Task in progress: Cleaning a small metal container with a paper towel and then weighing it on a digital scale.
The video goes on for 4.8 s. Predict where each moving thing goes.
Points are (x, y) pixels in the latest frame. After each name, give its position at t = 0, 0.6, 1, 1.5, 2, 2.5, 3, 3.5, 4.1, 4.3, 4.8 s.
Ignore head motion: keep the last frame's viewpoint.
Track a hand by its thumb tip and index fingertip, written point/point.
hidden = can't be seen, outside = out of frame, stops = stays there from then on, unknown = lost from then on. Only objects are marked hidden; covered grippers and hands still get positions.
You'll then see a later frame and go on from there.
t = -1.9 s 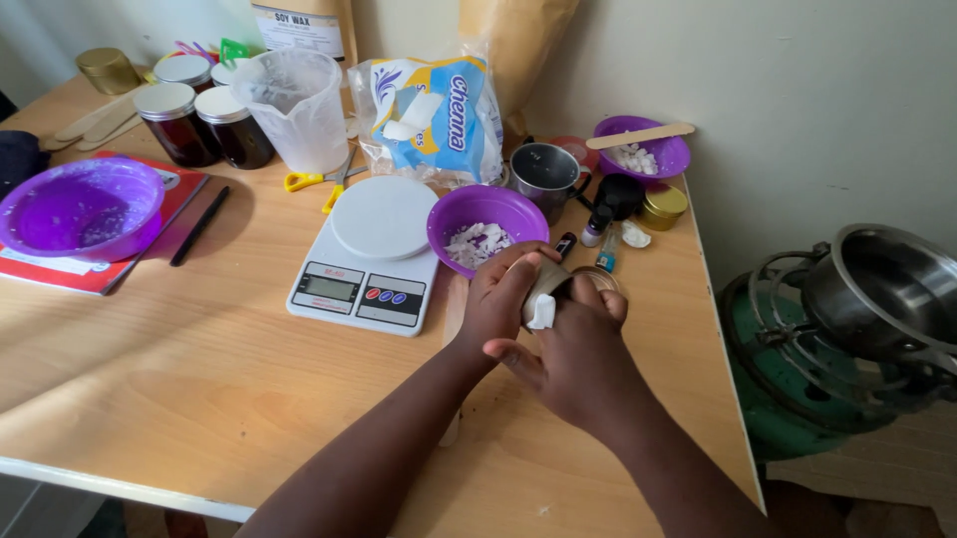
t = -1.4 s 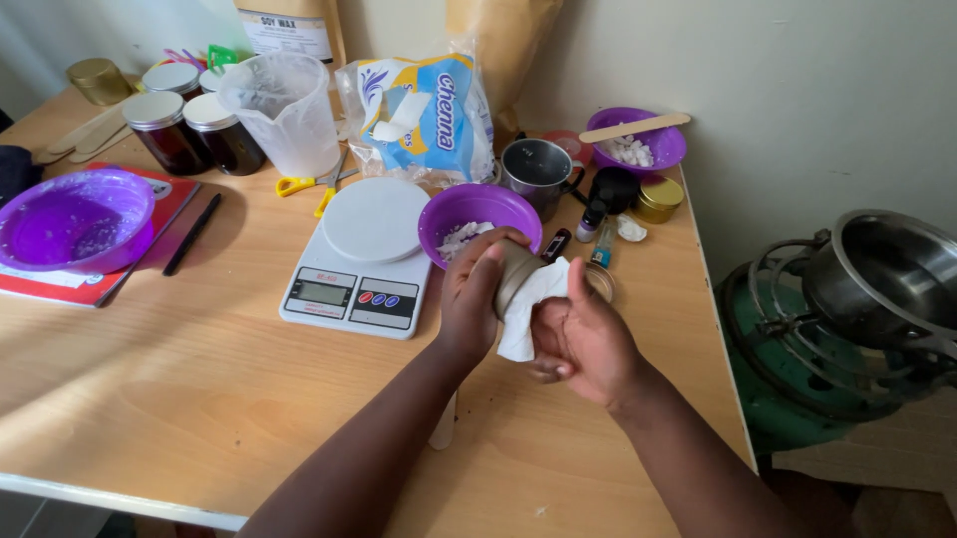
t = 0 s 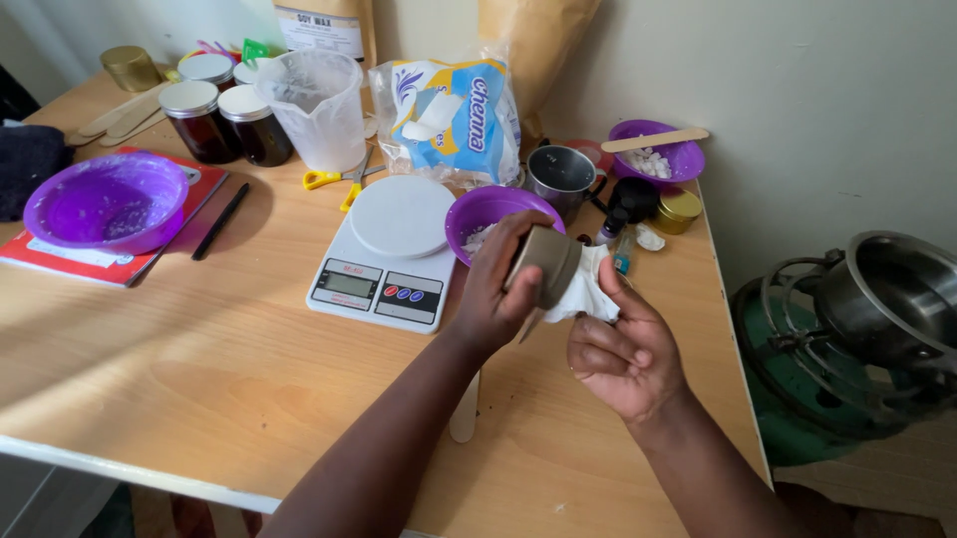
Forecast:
small bronze metal tin: (547, 265) (551, 263) (565, 306) (588, 293) (586, 283) (560, 262) (552, 273) (560, 235) (585, 239) (559, 230) (608, 266)
white paper towel: (586, 290) (639, 236) (591, 281) (629, 285) (638, 278) (631, 267) (718, 255) (634, 263) (664, 239) (591, 240) (640, 219)
left hand: (536, 267)/(548, 216) (514, 220)/(566, 248) (557, 245)/(581, 288) (573, 274)/(582, 252) (578, 267)/(571, 254) (535, 243)/(564, 256) (502, 286)/(548, 217) (524, 263)/(547, 207) (600, 284)/(547, 209) (586, 279)/(550, 223) (597, 296)/(586, 224)
right hand: (610, 253)/(599, 309) (653, 275)/(626, 299) (582, 289)/(582, 300) (605, 284)/(610, 308) (606, 281)/(610, 293) (618, 267)/(616, 261) (720, 249)/(714, 231) (629, 276)/(627, 260) (621, 270)/(624, 234) (605, 294)/(583, 266) (654, 232)/(604, 219)

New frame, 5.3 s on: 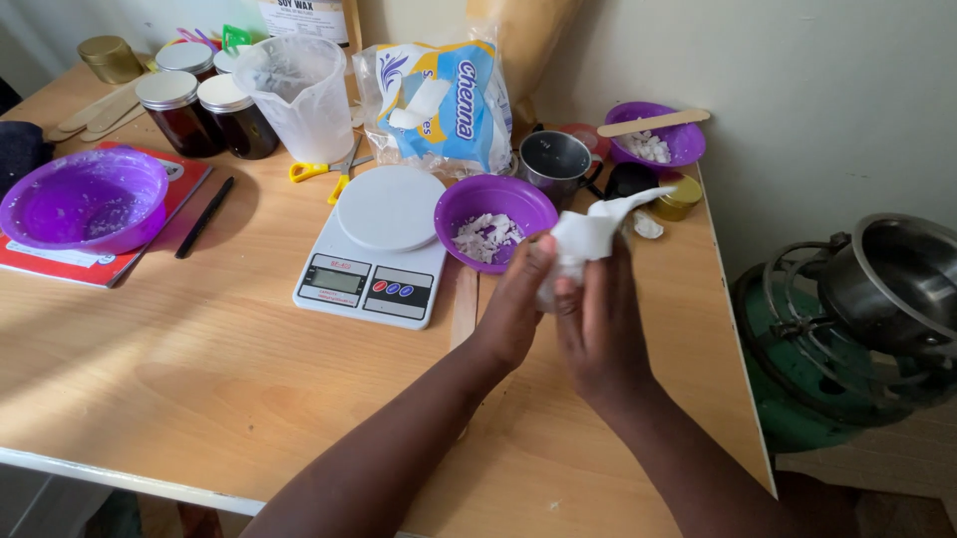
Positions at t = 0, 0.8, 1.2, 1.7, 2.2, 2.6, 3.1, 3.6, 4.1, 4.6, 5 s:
small bronze metal tin: (587, 264) (566, 265) (573, 280) (671, 238) (676, 247) stops
white paper towel: (583, 239) (595, 255) (584, 227) (582, 296) (557, 385) (556, 380) (561, 382) (530, 377) (522, 360) (527, 364) (519, 379)
round bronze tin lid: hidden hidden hidden hidden (596, 281) (609, 281) (613, 263) (623, 240) (594, 252) (622, 246) (612, 274)
left hand: (554, 240)/(568, 226) (551, 229)/(586, 237) (556, 230)/(551, 251) (545, 255)/(550, 258) (586, 314)/(570, 331) (579, 306)/(564, 325) (580, 310)/(564, 325) (565, 296)/(582, 278) (569, 258)/(569, 252) (554, 245)/(566, 278) (557, 274)/(562, 304)
right hand: (569, 278)/(596, 216) (544, 287)/(585, 226) (551, 291)/(570, 260) (671, 242)/(685, 233) (591, 282)/(615, 249) (591, 300)/(618, 248) (589, 286)/(627, 226) (595, 260)/(694, 191) (573, 285)/(657, 198) (598, 269)/(644, 203) (592, 295)/(626, 233)

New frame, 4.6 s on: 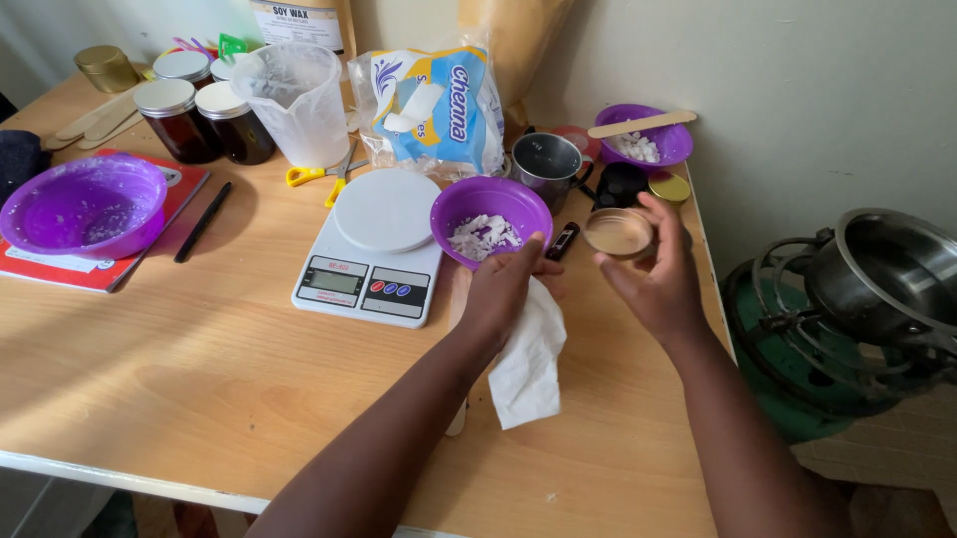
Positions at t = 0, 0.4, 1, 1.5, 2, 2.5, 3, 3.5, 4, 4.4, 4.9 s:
small bronze metal tin: (669, 240) (669, 240) (662, 247) (628, 278) (625, 293) (639, 278) (635, 282) (677, 238) (665, 238) stops
white paper towel: (528, 357) (520, 372) (522, 375) (521, 374) (521, 376) (521, 378) (522, 375) (540, 371) (585, 294) (608, 257) (537, 284)
round bronze tin lid: (618, 233) (608, 263) (610, 307) (610, 307) (610, 307) (610, 307) (604, 294) hidden hidden hidden hidden
left hand: (552, 241)/(564, 273) (555, 269)/(561, 298) (553, 271)/(561, 299) (552, 268)/(560, 298) (553, 270)/(561, 298) (552, 270)/(561, 297) (554, 269)/(562, 297) (563, 272)/(568, 294) (578, 264)/(566, 220) (553, 236)/(547, 214) (534, 236)/(546, 273)
right hand: (594, 264)/(638, 200) (590, 291)/(621, 229) (642, 252)/(703, 218) (621, 297)/(624, 224) (621, 338)/(618, 238) (626, 316)/(637, 223) (617, 325)/(622, 227) (644, 255)/(733, 201) (597, 249)/(590, 230) (628, 235)/(634, 232) (529, 285)/(540, 283)

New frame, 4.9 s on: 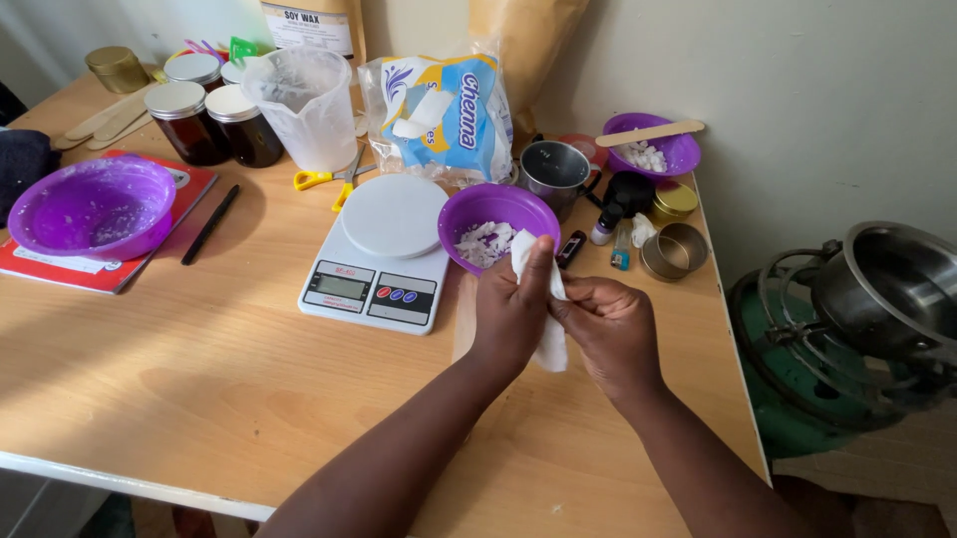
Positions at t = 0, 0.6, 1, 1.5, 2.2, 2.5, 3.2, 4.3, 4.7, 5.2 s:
white paper towel: (543, 291) (570, 307) (595, 261) (624, 244) (572, 278) (582, 279) (577, 316) (593, 308) (597, 276) (567, 282)
left hand: (540, 244)/(552, 280) (546, 251)/(517, 261) (550, 230)/(558, 219) (543, 233)/(549, 215) (568, 257)/(573, 269) (605, 303)/(615, 274) (605, 299)/(581, 310) (600, 298)/(585, 295) (593, 283)/(576, 279) (565, 255)/(533, 288)
right hand: (536, 293)/(546, 291) (586, 261)/(588, 261) (639, 250)/(641, 249) (645, 249)/(656, 265) (571, 275)/(572, 248) (597, 267)/(585, 263) (601, 261)/(595, 303) (616, 254)/(608, 291) (625, 265)/(639, 224) (584, 268)/(588, 248)

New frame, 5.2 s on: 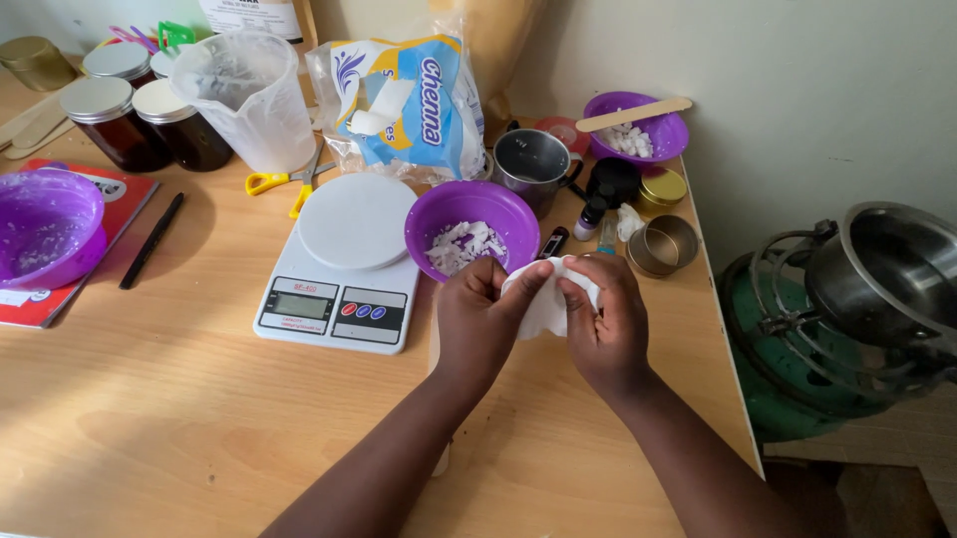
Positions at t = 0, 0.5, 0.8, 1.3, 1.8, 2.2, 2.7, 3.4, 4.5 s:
white paper towel: (547, 296) (566, 286) (557, 284) (554, 282) (569, 277) (552, 266) (567, 260) stops
left hand: (544, 267)/(511, 302) (577, 283)/(542, 281) (546, 273)/(532, 274) (567, 282)/(544, 273) (530, 247)/(537, 258) (485, 230)/(495, 234) (504, 243)/(507, 220) (534, 289)/(519, 228) (551, 288)/(535, 248)
right hand: (566, 280)/(570, 259) (583, 279)/(603, 249) (585, 290)/(599, 242) (574, 275)/(588, 259) (634, 242)/(623, 244) (622, 256)/(627, 251) (636, 257)/(625, 228) (605, 265)/(611, 230) (591, 247)/(580, 239)

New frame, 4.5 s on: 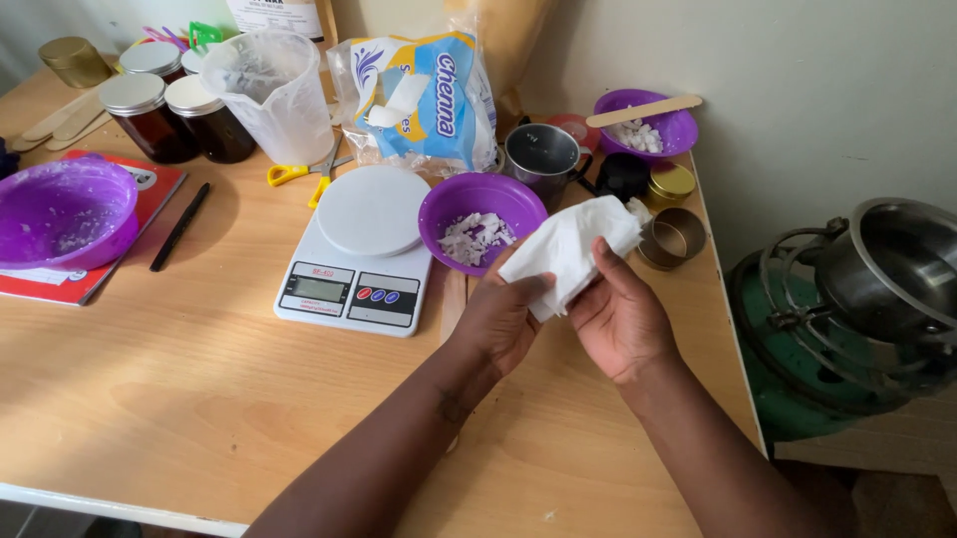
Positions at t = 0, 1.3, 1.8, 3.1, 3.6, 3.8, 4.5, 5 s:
white paper towel: (568, 251) (551, 287) (584, 280) (606, 239) (621, 236) stops
small purple bowl with wax flakes: (481, 223) (481, 223) (481, 223) (495, 213) (434, 153) (430, 151) (511, 215) (492, 231)
left hand: (557, 274)/(543, 237) (579, 282)/(568, 268) (570, 273)/(550, 280) (490, 260)/(477, 253) (436, 217)/(422, 209) (433, 214)/(420, 206) (492, 247)/(487, 248) (488, 240)/(447, 259)
right hand: (597, 233)/(586, 226) (578, 260)/(560, 233) (615, 238)/(592, 239) (596, 255)/(606, 226) (582, 258)/(578, 237) (580, 258)/(578, 239) (587, 256)/(584, 236) (575, 264)/(568, 264)

